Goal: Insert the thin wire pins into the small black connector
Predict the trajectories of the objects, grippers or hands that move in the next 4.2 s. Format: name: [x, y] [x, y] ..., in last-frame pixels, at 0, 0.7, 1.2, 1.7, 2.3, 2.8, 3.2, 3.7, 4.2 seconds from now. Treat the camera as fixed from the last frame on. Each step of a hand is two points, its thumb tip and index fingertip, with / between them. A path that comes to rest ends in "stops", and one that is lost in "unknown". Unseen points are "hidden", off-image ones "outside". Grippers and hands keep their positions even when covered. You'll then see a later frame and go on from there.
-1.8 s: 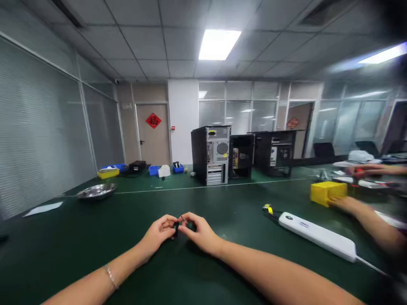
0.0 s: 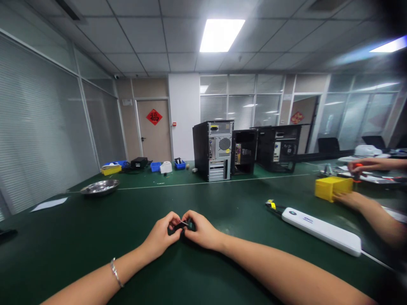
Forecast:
small black connector with green circuit board: [176, 228] [176, 225] [173, 221] [171, 220] [171, 219] [172, 218] [174, 221] [176, 224] [178, 225]
small black-handled screwdriver: [188, 225] [189, 222] [190, 220] [194, 219] [193, 216] [188, 218] [184, 219] [184, 223] hidden
left hand: [181, 230]/[182, 225] [181, 229]/[183, 219] [178, 221]/[181, 217] [178, 221]/[180, 219] [178, 221]/[181, 218] [177, 219]/[180, 215] [180, 223]/[183, 218] [182, 226]/[184, 221] [182, 227]/[184, 220]
right hand: [186, 231]/[183, 223] [184, 227]/[182, 220] [182, 224]/[183, 219] [184, 217]/[186, 223] [185, 217]/[188, 222] [187, 215]/[188, 222] [185, 219]/[189, 226] [185, 222]/[184, 225] [184, 223]/[184, 229]

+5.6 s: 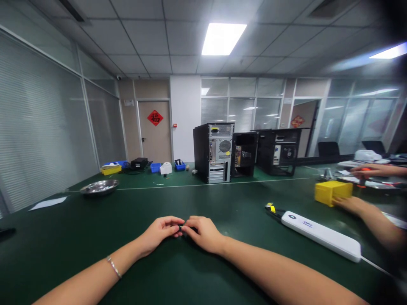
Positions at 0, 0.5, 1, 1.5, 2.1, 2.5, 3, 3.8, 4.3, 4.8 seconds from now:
small black connector with green circuit board: [179, 228] [178, 224] [177, 221] [174, 221] [173, 215] [174, 217] [174, 219] [175, 223] [174, 219] [178, 222]
left hand: [181, 227]/[184, 222] [179, 223]/[184, 219] [178, 221]/[183, 216] [175, 217]/[180, 216] [173, 216]/[176, 207] [177, 218]/[176, 210] [179, 223]/[174, 218] [181, 225]/[181, 220] [177, 219]/[175, 214] [181, 226]/[182, 219]
right hand: [183, 227]/[185, 234] [186, 219]/[188, 229] [192, 213]/[195, 227] [191, 214]/[194, 230] [187, 219]/[190, 234] [187, 214]/[186, 227] [183, 222]/[187, 233] [183, 221]/[186, 232] [186, 219]/[186, 228] [187, 217]/[186, 225]

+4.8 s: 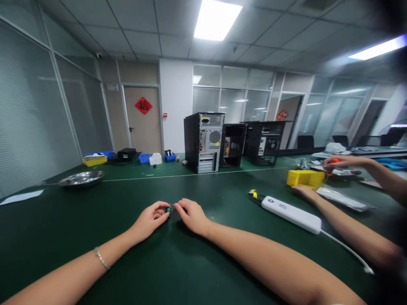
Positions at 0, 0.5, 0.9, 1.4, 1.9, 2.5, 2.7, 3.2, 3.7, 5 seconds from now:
small black connector with green circuit board: [167, 211] [164, 218] [163, 221] [160, 219] [166, 215] [167, 209] [168, 212] [168, 211] [166, 211] [162, 212]
small black-handled screwdriver: [174, 206] [174, 206] [177, 209] [176, 219] [176, 218] [180, 209] [178, 213] [177, 213] [180, 208] [176, 215]
left hand: [170, 214]/[171, 208] [170, 218]/[175, 219] [168, 216]/[171, 216] [168, 227]/[170, 215] [169, 222]/[169, 210] [170, 217]/[168, 206] [170, 220]/[169, 208] [170, 215]/[170, 207] [167, 211]/[168, 204] [165, 206]/[169, 205]
right hand: [176, 206]/[175, 213] [176, 206]/[175, 214] [174, 212]/[173, 213] [174, 229]/[171, 221] [173, 231]/[173, 221] [174, 212]/[171, 205] [172, 216]/[168, 207] [171, 216]/[167, 208] [173, 210]/[170, 205] [173, 218]/[167, 218]

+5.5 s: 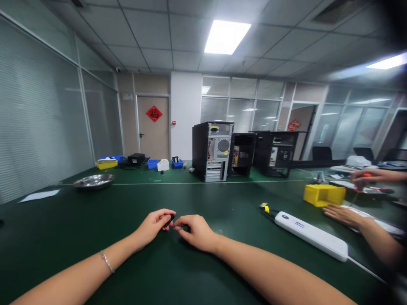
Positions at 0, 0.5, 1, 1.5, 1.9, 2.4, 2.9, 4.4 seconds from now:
small black-handled screwdriver: [182, 227] [181, 228] [185, 216] [177, 215] [179, 219] stops
left hand: [173, 215]/[177, 215] [173, 217]/[177, 215] [171, 218]/[174, 209] [172, 219]/[174, 212] [173, 222]/[177, 217] [173, 224]/[177, 219] [172, 223]/[177, 219] [173, 218]/[174, 216]
right hand: [178, 230]/[172, 231] [178, 231]/[173, 231] [183, 219]/[179, 216] [180, 218]/[175, 218] [179, 220]/[177, 222] [179, 222]/[176, 223] [179, 222]/[176, 224] [177, 222]/[175, 227]

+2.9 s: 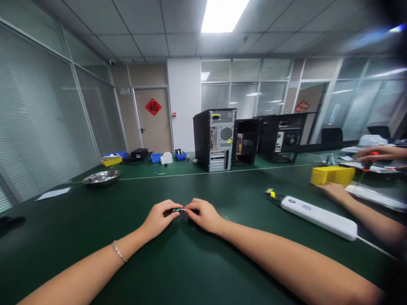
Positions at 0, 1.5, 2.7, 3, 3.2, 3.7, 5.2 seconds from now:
small black connector with green circuit board: [176, 211] [179, 209] [178, 208] [179, 208] [179, 207] [180, 221] [179, 210]
left hand: [179, 213]/[184, 208] [179, 207]/[181, 205] [179, 210]/[179, 205] [180, 210]/[179, 204] [178, 207]/[178, 202] [182, 216]/[185, 220] [183, 219]/[184, 205]

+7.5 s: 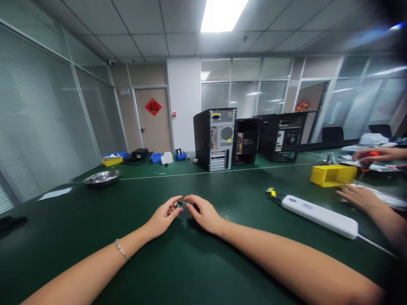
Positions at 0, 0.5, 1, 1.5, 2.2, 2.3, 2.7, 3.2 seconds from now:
left hand: [182, 209]/[183, 199] [178, 206]/[183, 201] [181, 209]/[185, 206] [183, 211]/[185, 205] [182, 210]/[184, 202] [182, 210]/[184, 202] [178, 204]/[173, 202] [182, 211]/[182, 206]
right hand: [188, 206]/[182, 202] [188, 208]/[183, 207] [188, 209]/[182, 208] [186, 209]/[184, 210] stops

